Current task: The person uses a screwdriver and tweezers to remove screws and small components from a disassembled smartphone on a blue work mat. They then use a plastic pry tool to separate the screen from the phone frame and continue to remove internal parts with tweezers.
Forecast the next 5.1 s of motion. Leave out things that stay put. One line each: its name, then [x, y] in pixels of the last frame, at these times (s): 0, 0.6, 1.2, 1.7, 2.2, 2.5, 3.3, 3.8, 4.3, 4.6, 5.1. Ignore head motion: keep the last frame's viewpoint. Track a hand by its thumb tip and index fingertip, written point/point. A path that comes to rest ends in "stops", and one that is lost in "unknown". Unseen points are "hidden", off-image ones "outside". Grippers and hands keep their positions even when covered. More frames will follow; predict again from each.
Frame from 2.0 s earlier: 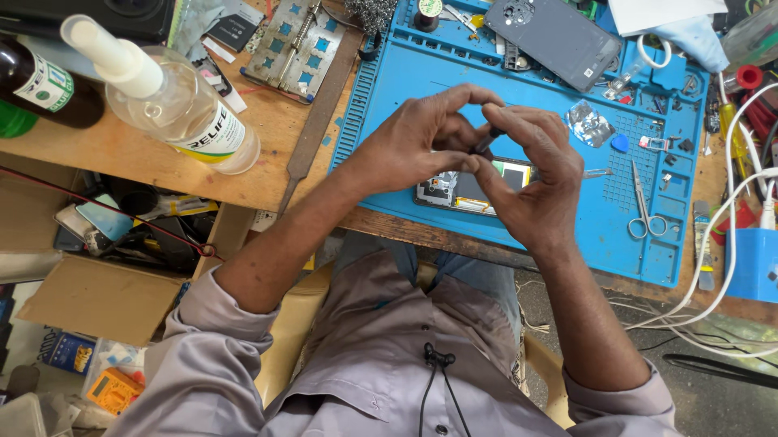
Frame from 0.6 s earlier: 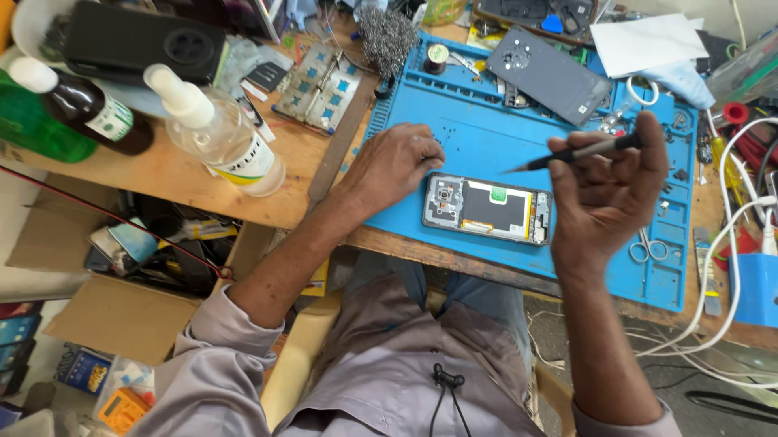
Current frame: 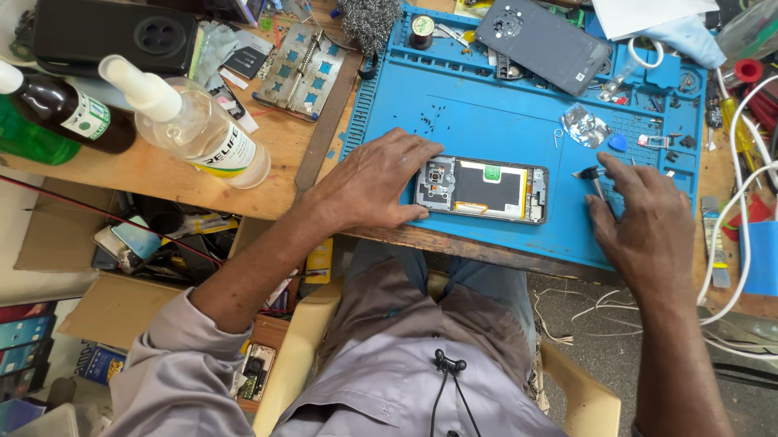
black precision screwdriver: [602, 194] [606, 222] stops
opened smartphone with exposed battery: [481, 189] [479, 194] [442, 195] [469, 193] [469, 193] [469, 193] [482, 184] [482, 163] [487, 185] stops
gray phone midframe with black sheet: [479, 189] [478, 148] [480, 151] [481, 145] [507, 132] [515, 114] [533, 69] stops
left hand: [423, 215]/[439, 147] [421, 180]/[423, 116] [435, 187]/[432, 122] [436, 182]/[431, 117] [451, 133]/[451, 86] [444, 90]/[445, 85] [432, 207]/[447, 127] [458, 156]/[488, 129] [438, 154]/[500, 157] [447, 156]/[503, 157] [445, 154]/[507, 156]
right hand: [587, 201]/[600, 156] [527, 201]/[531, 191] [457, 194]/[441, 172] [475, 199]/[450, 152] [570, 144]/[551, 115] [582, 122]/[584, 93] [511, 239]/[512, 162] [471, 221]/[522, 167] [517, 161]/[515, 126] [511, 161]/[512, 120] [539, 164]/[533, 113]

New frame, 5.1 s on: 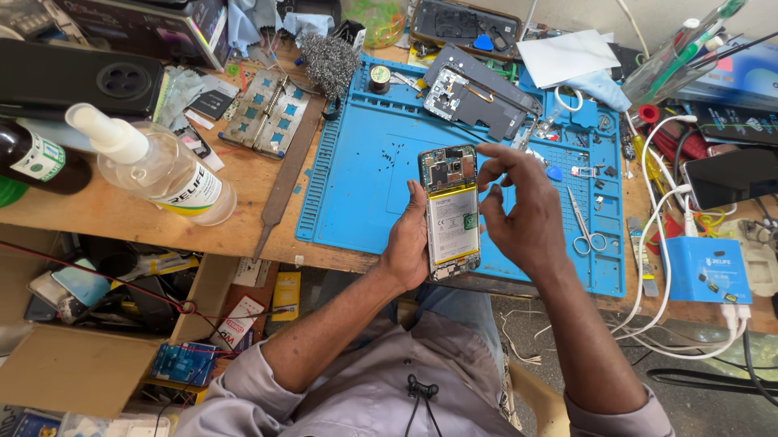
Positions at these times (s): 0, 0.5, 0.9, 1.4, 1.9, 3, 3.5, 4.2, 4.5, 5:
left hand: [409, 185]/[466, 185] [412, 186]/[463, 183] [414, 182]/[466, 181] [415, 183]/[462, 179] [416, 184]/[463, 181] [412, 180]/[463, 177] [409, 178]/[457, 175] [411, 175]/[457, 176] [415, 175]/[456, 179] [456, 179]/[465, 171]
right hand: [494, 191]/[484, 146] [477, 194]/[462, 156] [478, 187]/[463, 141] [471, 197]/[455, 160] [467, 204]/[459, 162] [464, 206]/[457, 176] [488, 200]/[478, 172] [471, 190]/[471, 158] [467, 188]/[453, 146] [487, 197]/[491, 161]

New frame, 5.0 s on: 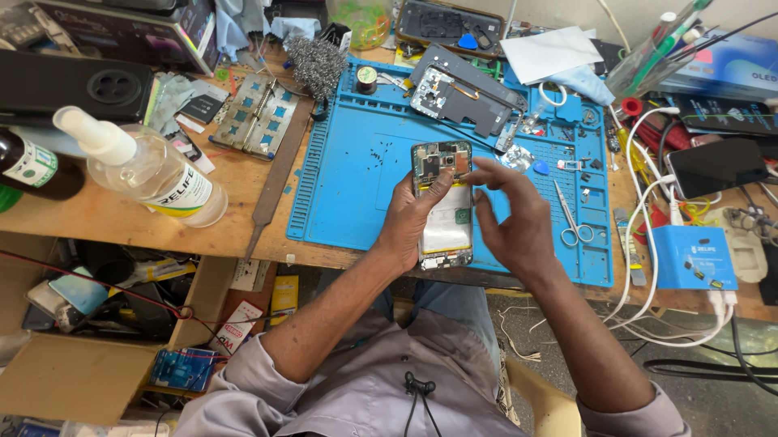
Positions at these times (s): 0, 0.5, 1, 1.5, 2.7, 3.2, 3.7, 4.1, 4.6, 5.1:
opened smartphone with exposed battery: [442, 205] [431, 202] [409, 205] [385, 219] [403, 227] [417, 226] stops
small metal scalpel blade: hidden [513, 196] [568, 205] hidden hidden [487, 200] [479, 196] stops
left hand: [446, 175]/[456, 168] [444, 181]/[446, 166] [426, 183]/[418, 152] [408, 199]/[398, 165] [422, 209]/[412, 169] [440, 207]/[434, 175] stops
right hand: [478, 192]/[479, 157] [521, 206]/[522, 195] [567, 212]/[569, 202] [600, 157]/[605, 147] unknown

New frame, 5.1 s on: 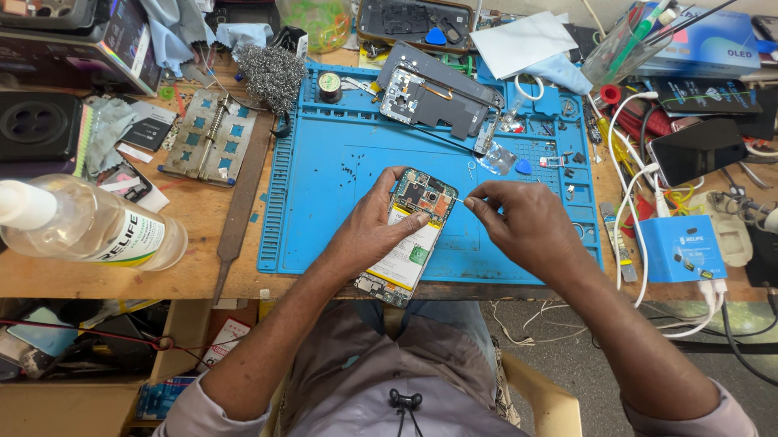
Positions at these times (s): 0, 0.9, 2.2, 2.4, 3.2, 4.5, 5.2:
black precision screwdriver: [524, 220] [524, 220] [524, 220] [524, 220] [516, 249] [518, 216] [501, 217]
opened smartphone with exposed battery: [407, 237] [406, 236] [384, 227] [377, 218] [404, 208] stops
small metal scalpel blade: [461, 200] [459, 197] [504, 195] stops
metal tweezers: hidden hidden [471, 230] [454, 235] [539, 216] stops
left hand: [430, 215]/[417, 180] [428, 213]/[415, 177] [416, 216]/[417, 170] [407, 218]/[422, 169] [410, 237]/[422, 165] [431, 251]/[442, 224] [431, 251]/[440, 225]
right hand: [468, 204]/[469, 200] [466, 202]/[468, 198] [477, 240]/[466, 226] [461, 245]/[458, 230] [506, 257]/[512, 238] [478, 236]/[566, 203] [472, 233]/[531, 199]

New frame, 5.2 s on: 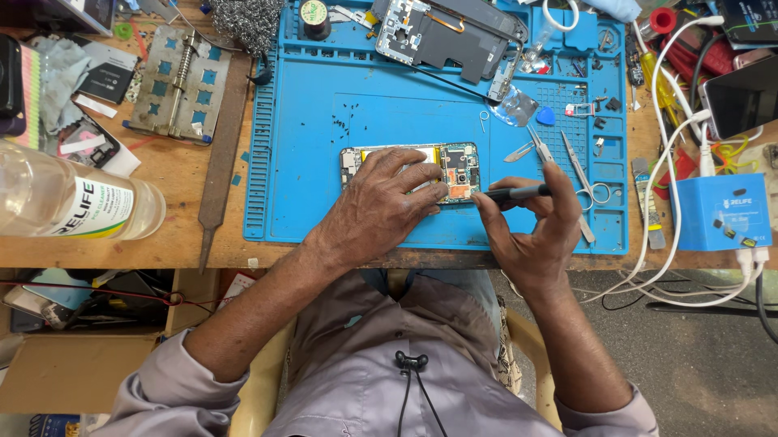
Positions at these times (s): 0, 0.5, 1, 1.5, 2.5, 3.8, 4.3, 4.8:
black precision screwdriver: [513, 193] [496, 175] [497, 166] [499, 170] [509, 158] [519, 183] [507, 182] [527, 176]
left hand: [436, 216]/[446, 188] [444, 203]/[457, 172] [486, 198]/[513, 115] [487, 198]/[516, 125] [493, 190]/[484, 160] [438, 215]/[478, 151] [439, 213]/[477, 147] [449, 210]/[469, 171]
right hand: [481, 197]/[550, 160] [480, 191]/[494, 137] [485, 182]/[500, 133] [486, 186]/[503, 139] [499, 185]/[517, 131] [496, 189]/[554, 131] [486, 192]/[535, 133] [502, 186]/[578, 130]

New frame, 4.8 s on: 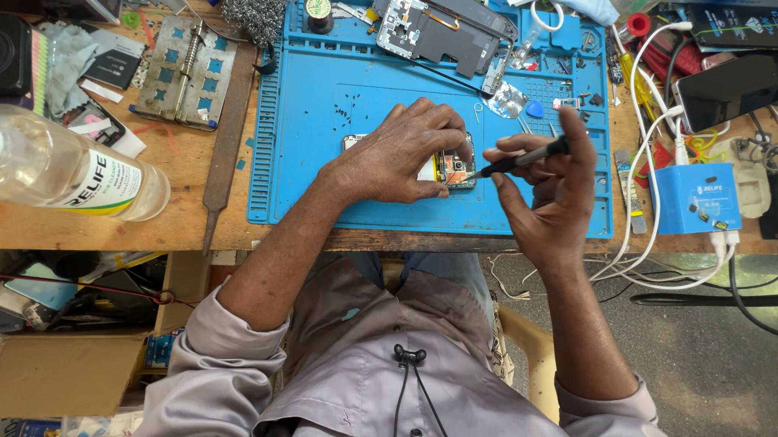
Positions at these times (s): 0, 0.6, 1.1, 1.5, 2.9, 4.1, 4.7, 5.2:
black precision screwdriver: [519, 160] [551, 169] [549, 182] [552, 183] [550, 181] [515, 184] [515, 184] [478, 170]
left hand: [443, 201]/[463, 163] [433, 200]/[450, 127] [430, 204]/[448, 124] [428, 205]/[445, 127] unknown
right hand: [494, 176]/[565, 118] [528, 168]/[625, 147] [527, 183]/[616, 166] [530, 184]/[620, 171] [528, 187]/[617, 164] [496, 194]/[564, 154] [494, 195]/[559, 156] [479, 185]/[493, 132]

